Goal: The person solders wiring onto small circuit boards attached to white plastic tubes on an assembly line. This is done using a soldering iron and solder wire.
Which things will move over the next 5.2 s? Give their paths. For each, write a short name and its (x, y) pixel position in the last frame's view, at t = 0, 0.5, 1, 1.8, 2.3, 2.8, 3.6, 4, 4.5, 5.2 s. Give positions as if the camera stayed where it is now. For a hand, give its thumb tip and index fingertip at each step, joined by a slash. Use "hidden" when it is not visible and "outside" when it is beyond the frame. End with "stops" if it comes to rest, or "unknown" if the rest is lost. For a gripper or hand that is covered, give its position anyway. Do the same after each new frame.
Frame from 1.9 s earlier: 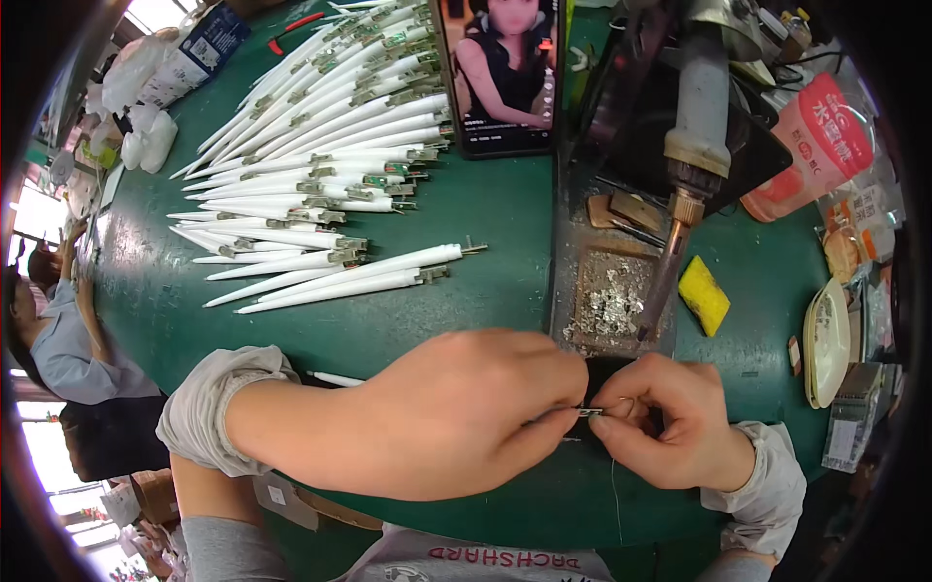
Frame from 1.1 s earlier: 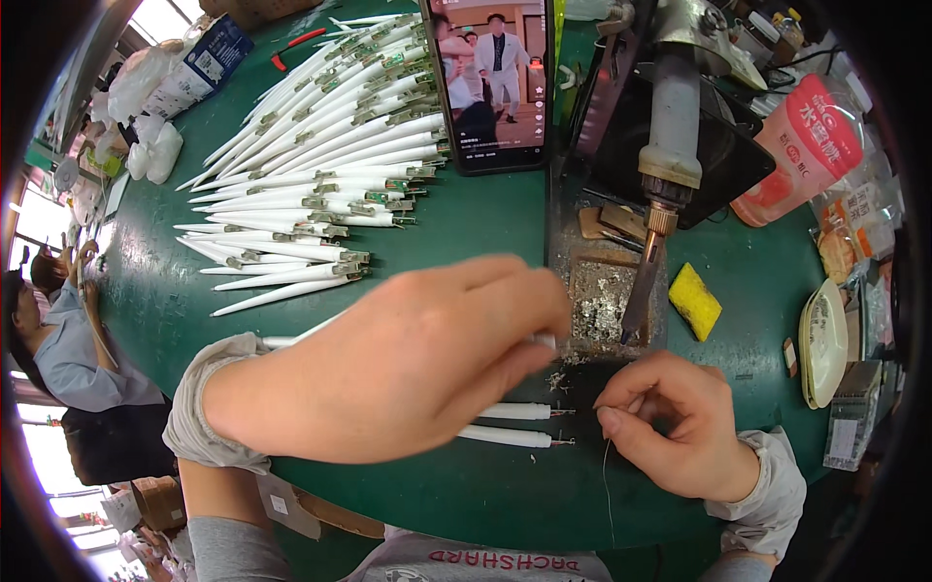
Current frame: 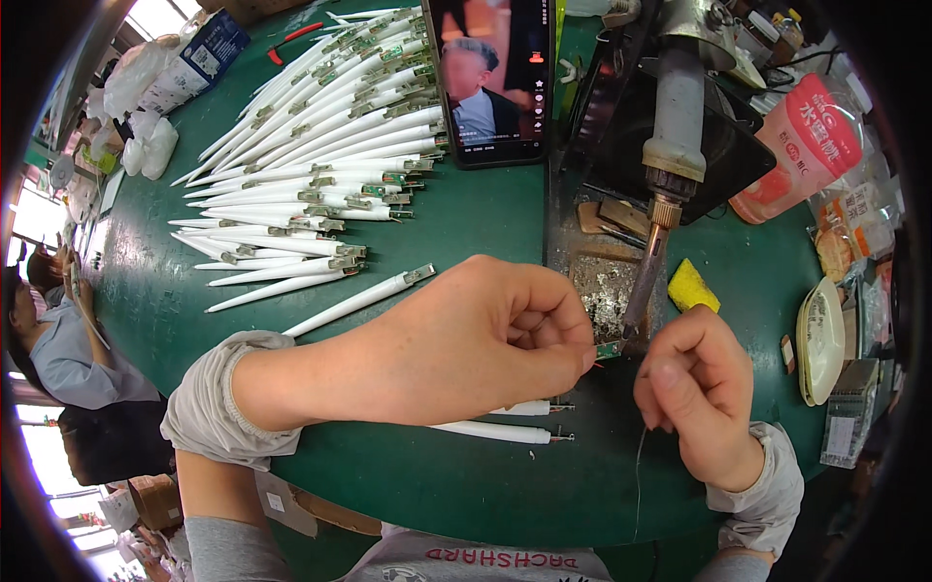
thin solder wire: (639, 448) (611, 439) (604, 438) (619, 455) (626, 454) (613, 439) (634, 459) (619, 437) (627, 434) (633, 429)
white tube with circuit board: (527, 361) (541, 343) (536, 352) (543, 381) (542, 377) (537, 369) (537, 383) (533, 364) (532, 353) (527, 358)
left hand: (574, 372)/(572, 362) (580, 359)/(581, 348) (587, 367)/(589, 356) (593, 383)/(588, 386) (585, 395)/(586, 381) (574, 382)/(571, 371) (580, 395)/(584, 383) (575, 376)/(576, 362) (582, 366)/(581, 353) (585, 372)/(586, 362)
right hand: (656, 367)/(658, 354) (642, 366)/(654, 351) (638, 367)/(649, 353) (614, 416)/(615, 394) (617, 394)/(623, 370) (630, 401)/(642, 369) (619, 398)/(628, 373) (639, 378)/(661, 358) (640, 370)/(663, 361) (649, 367)/(675, 353)

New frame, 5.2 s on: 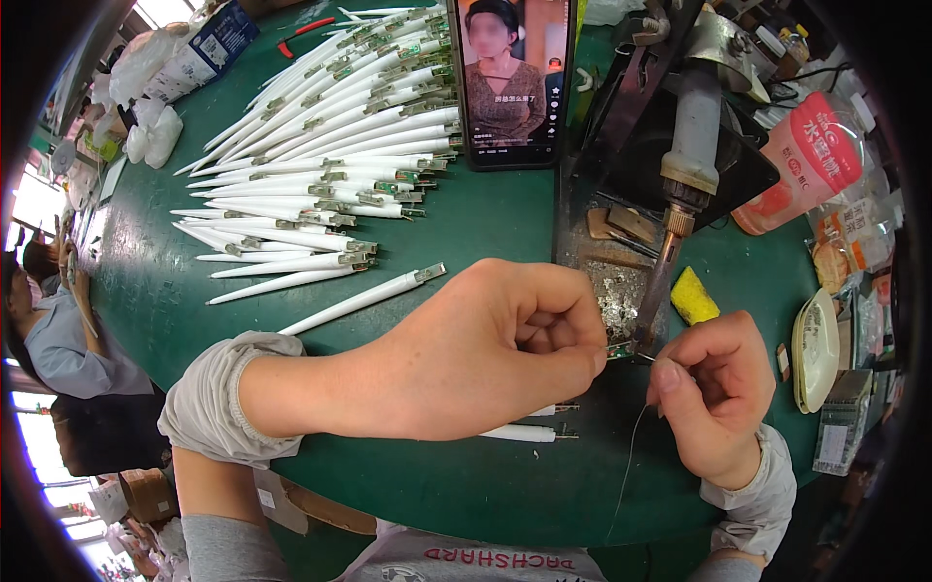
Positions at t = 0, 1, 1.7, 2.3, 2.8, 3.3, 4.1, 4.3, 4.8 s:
thin solder wire: (635, 429) (639, 435) (604, 451) (605, 449) (605, 450) (619, 440) (625, 434) (621, 433) (616, 435)
white tube with circuit board: (542, 356) (391, 367) (342, 353) stops
white tube with circuit board: (364, 298) (364, 298) (436, 355) (532, 392) (536, 390) (537, 359) (538, 353) stops
left hand: (592, 372)/(593, 363) (538, 396)/(538, 382) (510, 379)/(521, 353) (578, 410)/(577, 394) (579, 409)/(577, 395) (579, 370)/(582, 360) (586, 367)/(585, 354) (593, 360)/(588, 347) (593, 360)/(597, 346)
right hand: (651, 369)/(677, 356) (644, 362)/(660, 356) (601, 416)/(613, 373) (614, 409)/(618, 373) (611, 406)/(620, 373) (633, 383)/(653, 376) (636, 377)/(659, 366) (641, 370)/(660, 360) (640, 366)/(658, 356)

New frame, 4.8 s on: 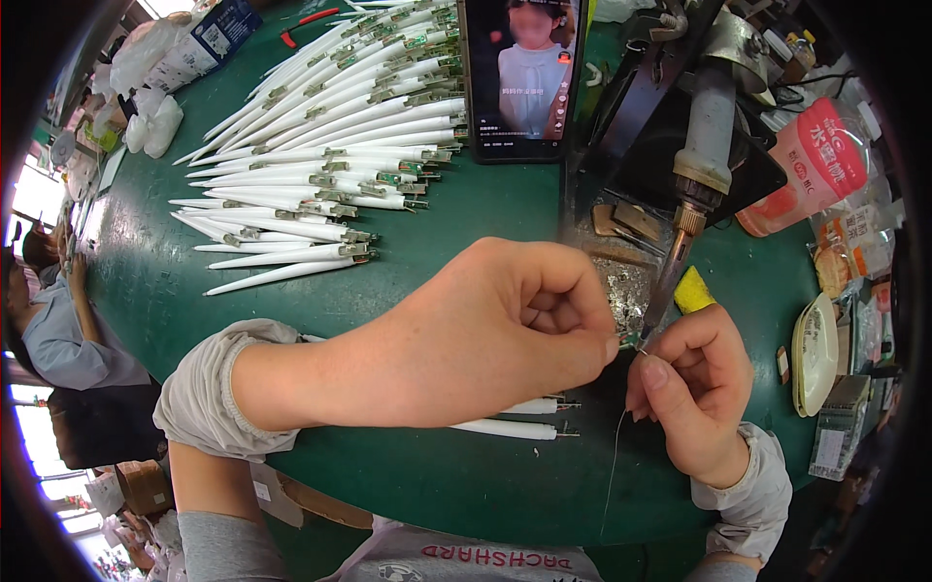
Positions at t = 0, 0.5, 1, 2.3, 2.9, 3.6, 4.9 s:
thin solder wire: (617, 434) (630, 440) (625, 441) (612, 460) (607, 460) (623, 461) (629, 433)
white tube with circuit board: (546, 349) (542, 356) (433, 370) (346, 348) stops
white tube with circuit board: hidden hidden hidden (546, 393) (542, 400) (539, 399) (552, 344)
left hand: (597, 358)/(601, 344) (579, 376)/(579, 360) (549, 408)/(556, 390) (583, 418)/(589, 388) (586, 419)/(575, 403) (576, 414)/(567, 397) (589, 360)/(578, 349)
right hand: (643, 364)/(661, 355) (653, 358)/(661, 353) (641, 362)/(652, 357) (619, 422)/(631, 390) (612, 416)/(622, 396) (613, 410)/(622, 400) (644, 366)/(657, 355)

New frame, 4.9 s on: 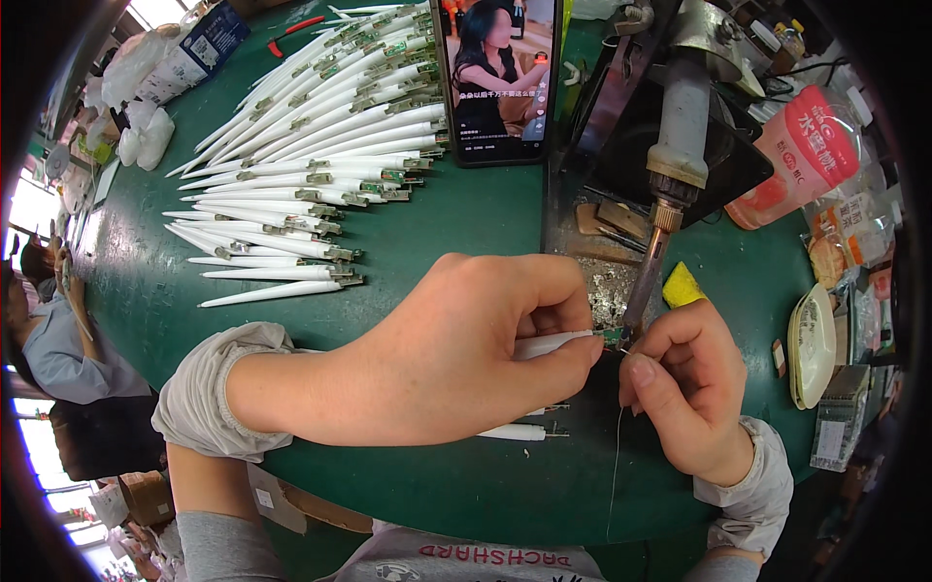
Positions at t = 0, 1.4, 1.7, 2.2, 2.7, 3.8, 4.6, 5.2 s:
thin solder wire: (617, 434) (621, 451) (614, 458) (609, 446) (619, 433) (619, 441) (612, 437) (599, 438)
white tube with circuit board: (536, 346) (538, 379) (533, 382) (531, 374) (534, 354) (532, 390) hidden hidden
bunch of white tubes: hidden hidden hidden hidden hidden hidden (453, 400) (487, 452)
left hand: (573, 361)/(562, 351) (581, 392)/(573, 385) (576, 391)/(571, 379) (574, 384)/(567, 377) (578, 363)/(571, 356) (574, 403)/(576, 389) (444, 437)/(448, 375) (486, 505)/(480, 471)
right hand: (631, 366)/(645, 354) (616, 408)/(616, 380) (602, 385)/(618, 372) (622, 389)/(642, 371) (627, 366)/(647, 357) (626, 360)/(637, 357) (605, 357)/(618, 349) (596, 331)/(611, 321)

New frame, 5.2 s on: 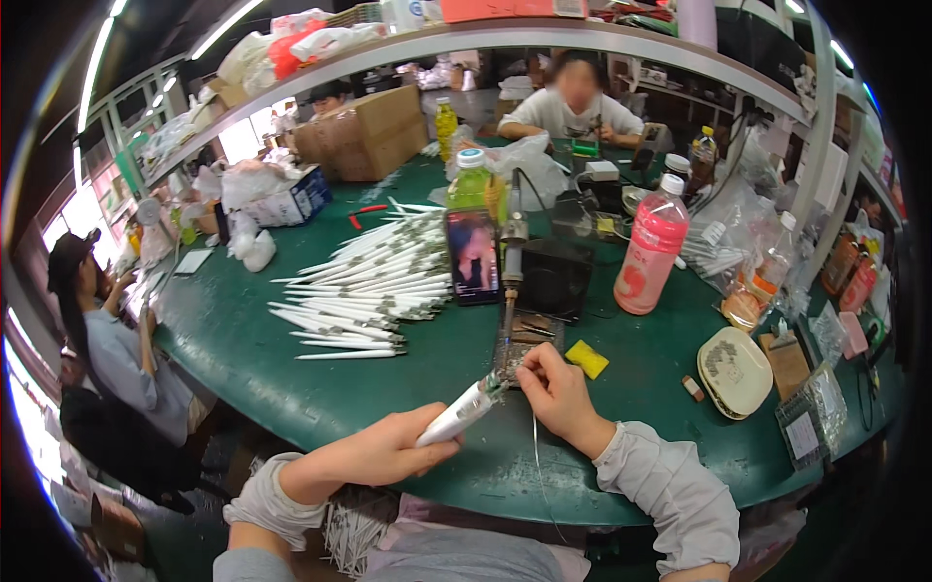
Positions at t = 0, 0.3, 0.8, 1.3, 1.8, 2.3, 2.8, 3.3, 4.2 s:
thin solder wire: (536, 444) (539, 467) (531, 420) (535, 423) (564, 431) (591, 431) (570, 438) (537, 447) (526, 424)
bunch of white tubes: (456, 416) (475, 483) (510, 480) (489, 484) (324, 493) (357, 516) hidden hidden hidden
white tube with circuit board: (349, 355) (349, 355) (349, 355) (349, 355) (349, 355) (349, 355) (349, 355) (389, 376) (480, 391)
left hand: (453, 451)/(453, 436) (483, 518)/(506, 515) (489, 472)/(510, 444) (470, 454)/(493, 441) (328, 518)/(330, 507) (359, 530)/(348, 523) (358, 454)/(368, 446) (410, 384)/(406, 374) (502, 405)/(507, 390)
right hand: (519, 371)/(528, 366) (517, 369)/(525, 366) (515, 374)/(523, 369) (518, 374)/(526, 370) (544, 359)/(547, 363) (569, 351)/(571, 356) (557, 374)/(565, 373) (527, 412)/(532, 406) (532, 403)/(528, 386)

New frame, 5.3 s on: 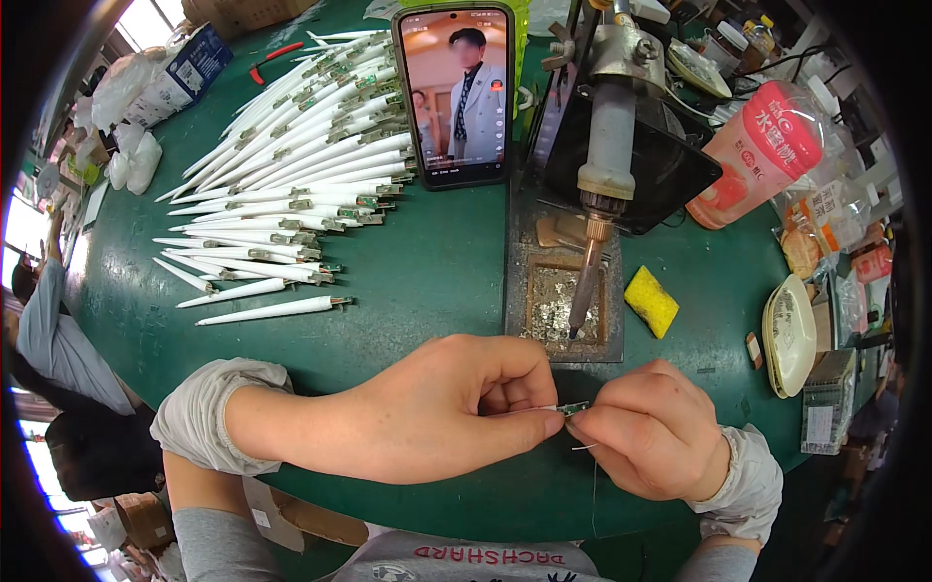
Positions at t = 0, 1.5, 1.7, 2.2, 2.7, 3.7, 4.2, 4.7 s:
thin solder wire: (594, 473) (596, 431) (596, 431) (601, 425) (594, 450) (591, 455) (601, 433) (593, 428)
white tube with circuit board: (510, 415) (499, 357) (499, 359) (495, 357) (504, 380) (504, 390) (498, 362) (499, 361)
left hand: (547, 427)/(538, 421) (534, 364)/(530, 356) (538, 367)/(533, 356) (536, 365)/(528, 355) (545, 390)/(535, 384) (547, 396)/(543, 382) (539, 374)/(537, 362) (544, 369)/(541, 362)
right hand: (589, 427)/(591, 411) (602, 367)/(614, 348) (605, 366)/(617, 347) (602, 367)/(618, 352) (586, 404)/(584, 379) (581, 391)/(585, 374) (598, 377)/(616, 370) (591, 362)/(610, 357)

